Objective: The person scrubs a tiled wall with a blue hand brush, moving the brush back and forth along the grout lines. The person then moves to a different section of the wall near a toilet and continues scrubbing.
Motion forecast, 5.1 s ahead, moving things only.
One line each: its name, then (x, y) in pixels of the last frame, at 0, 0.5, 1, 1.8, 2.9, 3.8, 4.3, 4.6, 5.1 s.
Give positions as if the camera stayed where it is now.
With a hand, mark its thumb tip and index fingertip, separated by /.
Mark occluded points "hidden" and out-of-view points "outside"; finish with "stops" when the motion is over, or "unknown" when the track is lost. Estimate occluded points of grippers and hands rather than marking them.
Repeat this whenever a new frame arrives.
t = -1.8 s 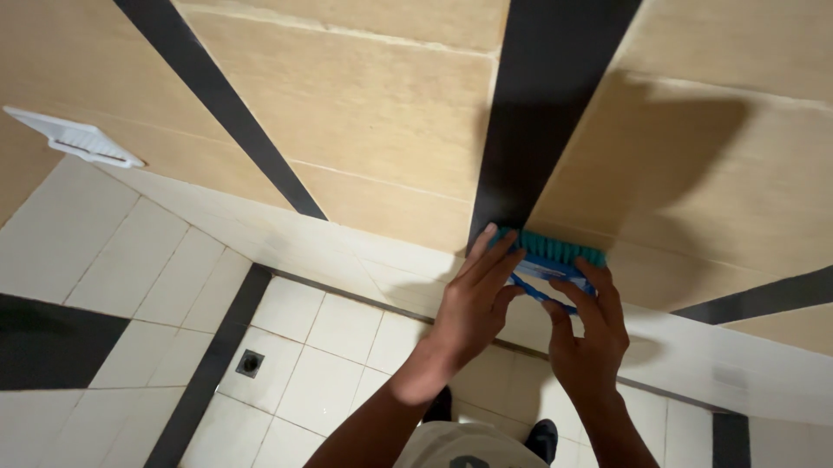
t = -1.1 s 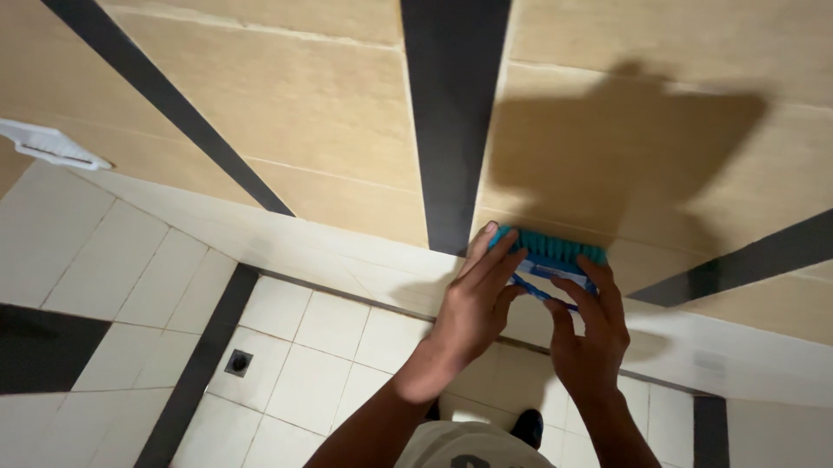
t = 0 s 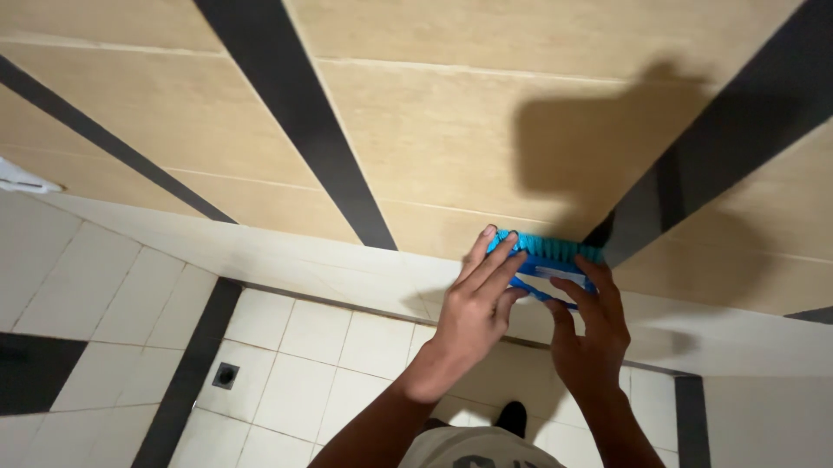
blue hand scrub brush: (547, 264) (612, 277) (639, 284) (591, 273) (490, 255) (411, 246) (394, 243) (402, 245) (446, 250)
left hand: (516, 289)/(522, 256) (578, 299)/(593, 269) (604, 304)/(621, 276) (560, 298)/(571, 268) (461, 284)/(461, 249) (384, 273)/(384, 236) (371, 270)/(368, 237) (381, 271)/(380, 237) (421, 276)/(424, 244)
right hand: (554, 303)/(557, 282) (616, 315)/(622, 294) (643, 319)/(647, 300) (598, 308)/(604, 291) (501, 293)/(506, 269) (425, 281)/(429, 253) (404, 276)/(406, 246) (412, 278)/(413, 245) (454, 284)/(456, 250)

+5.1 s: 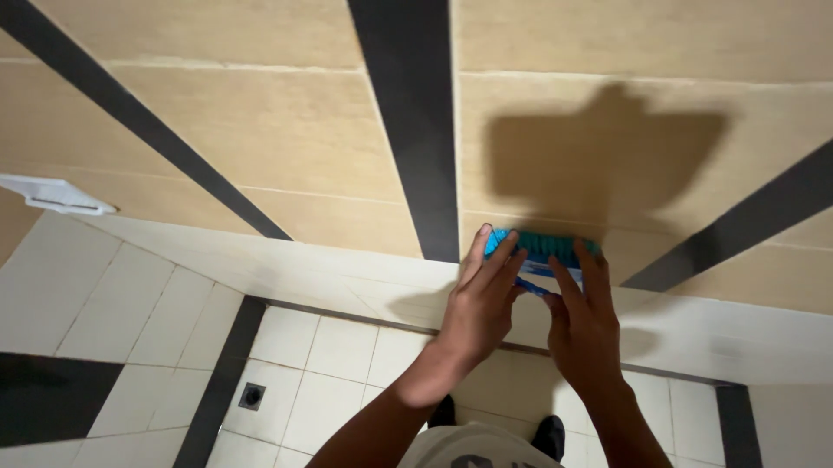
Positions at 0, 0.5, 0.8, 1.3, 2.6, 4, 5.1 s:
blue hand scrub brush: (541, 260) (610, 268) (644, 274) (708, 284) (701, 285) (554, 263) (585, 264)
left hand: (515, 287)/(523, 254) (579, 296)/(596, 260) (613, 304)/(629, 268) (679, 314)/(698, 276) (675, 314)/(688, 275) (533, 291)/(534, 252) (556, 293)/(573, 250)
right hand: (548, 295)/(552, 260) (615, 304)/(621, 269) (647, 309)/(654, 273) (709, 317)/(722, 284) (703, 317)/(717, 283) (567, 298)/(565, 264) (597, 300)/(601, 259)

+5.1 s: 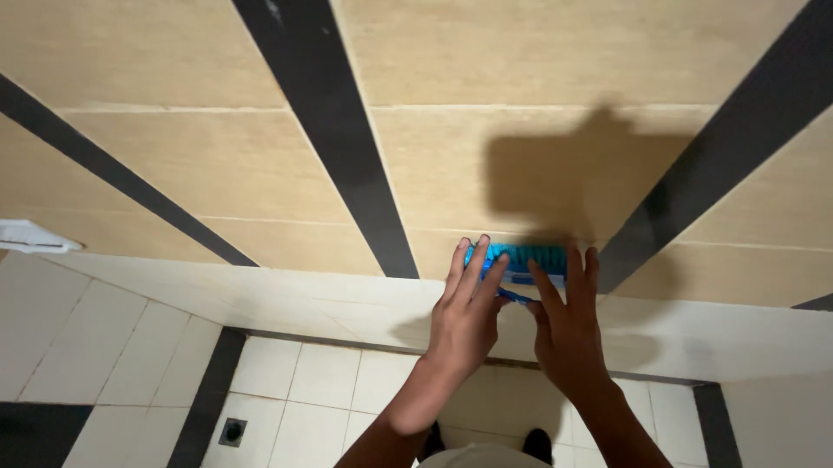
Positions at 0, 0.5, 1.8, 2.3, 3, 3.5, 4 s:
blue hand scrub brush: (519, 269) (577, 275) (621, 267) (649, 244) (634, 254) (614, 269) (603, 278)
left hand: (497, 299)/(505, 257) (549, 303)/(565, 264) (601, 295)/(613, 274) (623, 274)/(638, 245) (613, 283)/(620, 266) (597, 297)/(604, 279) (581, 301)/(591, 282)
right hand: (534, 302)/(532, 263) (587, 308)/(593, 267) (632, 301)/(635, 271) (664, 278)/(680, 239) (657, 291)/(654, 253) (630, 295)/(638, 261) (614, 298)/(617, 279)

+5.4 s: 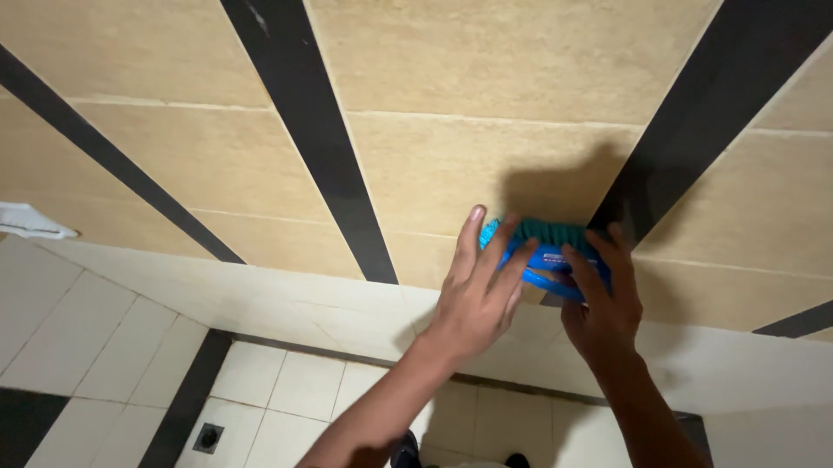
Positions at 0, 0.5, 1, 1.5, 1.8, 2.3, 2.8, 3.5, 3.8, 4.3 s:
blue hand scrub brush: (547, 256) (542, 258) (539, 264) (523, 288) (518, 290) (524, 269) (536, 270) (571, 302) (545, 307) (440, 338)
left hand: (519, 277)/(532, 244) (509, 272)/(532, 247) (505, 278)/(527, 257) (498, 303)/(513, 281) (493, 305)/(512, 283) (497, 284)/(513, 262) (506, 286)/(528, 261) (545, 316)/(567, 289) (517, 329)/(525, 295) (413, 367)/(408, 334)
right hand: (581, 286)/(567, 250) (575, 290)/(560, 254) (552, 286)/(553, 262) (536, 307)/(533, 286) (530, 306)/(528, 288) (546, 292)/(543, 270) (562, 301)/(559, 269) (601, 334)/(595, 300) (581, 337)/(565, 299) (482, 352)/(454, 321)

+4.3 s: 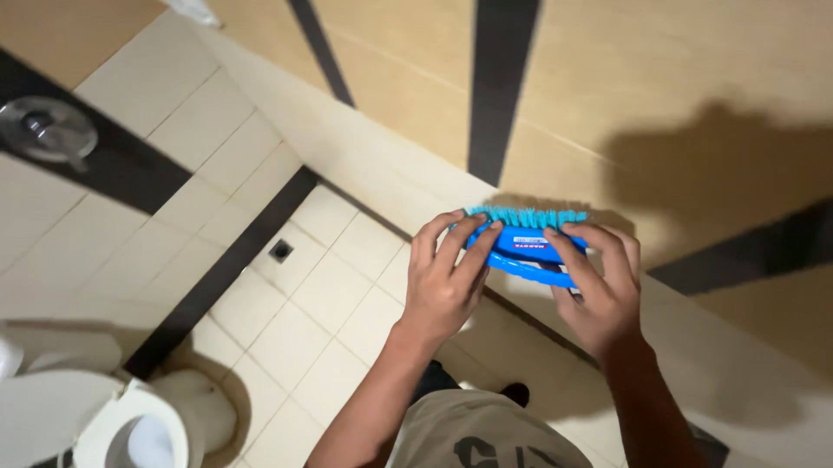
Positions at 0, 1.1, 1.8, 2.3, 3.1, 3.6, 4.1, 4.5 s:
blue hand scrub brush: (526, 243) (199, 188) (81, 198) (44, 125) outside outside outside outside
left hand: (485, 260)/(497, 224) (181, 219)/(161, 196) (71, 234)/(41, 215) (43, 157)/(11, 139) outside outside outside outside
right hand: (561, 277)/(550, 232) (248, 194)/(202, 166) (143, 192)/(81, 179) (97, 120)/(57, 110) outside outside outside outside

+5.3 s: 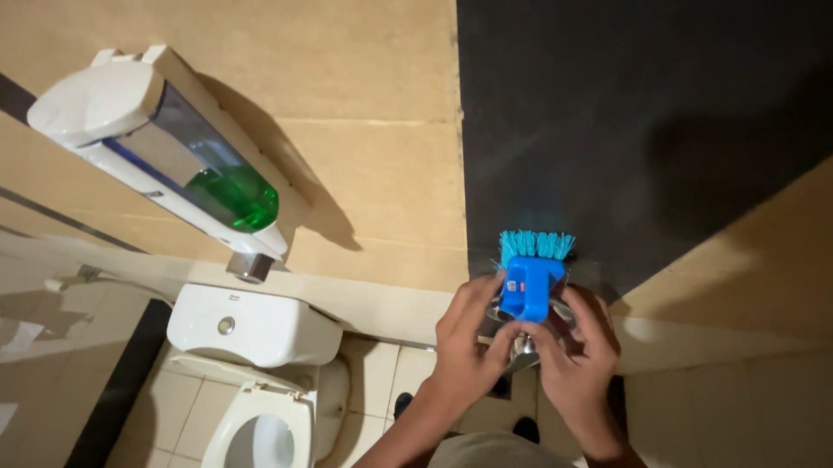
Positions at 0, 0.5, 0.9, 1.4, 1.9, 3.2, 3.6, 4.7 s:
blue hand scrub brush: (534, 274) (544, 269) (543, 271) (541, 277) (534, 288) (544, 270) (547, 270) (612, 288)
left hand: (517, 322)/(502, 273) (518, 321)/(507, 269) (520, 322)/(500, 271) (521, 327)/(505, 272) (518, 333)/(503, 283) (529, 324)/(513, 266) (535, 325)/(518, 268) (605, 341)/(591, 289)
right hand: (531, 322)/(559, 289) (538, 325)/(573, 284) (548, 327)/(577, 282) (545, 330)/(576, 283) (537, 336)/(565, 292) (556, 322)/(583, 270) (558, 320)/(583, 271) (617, 332)/(640, 287)

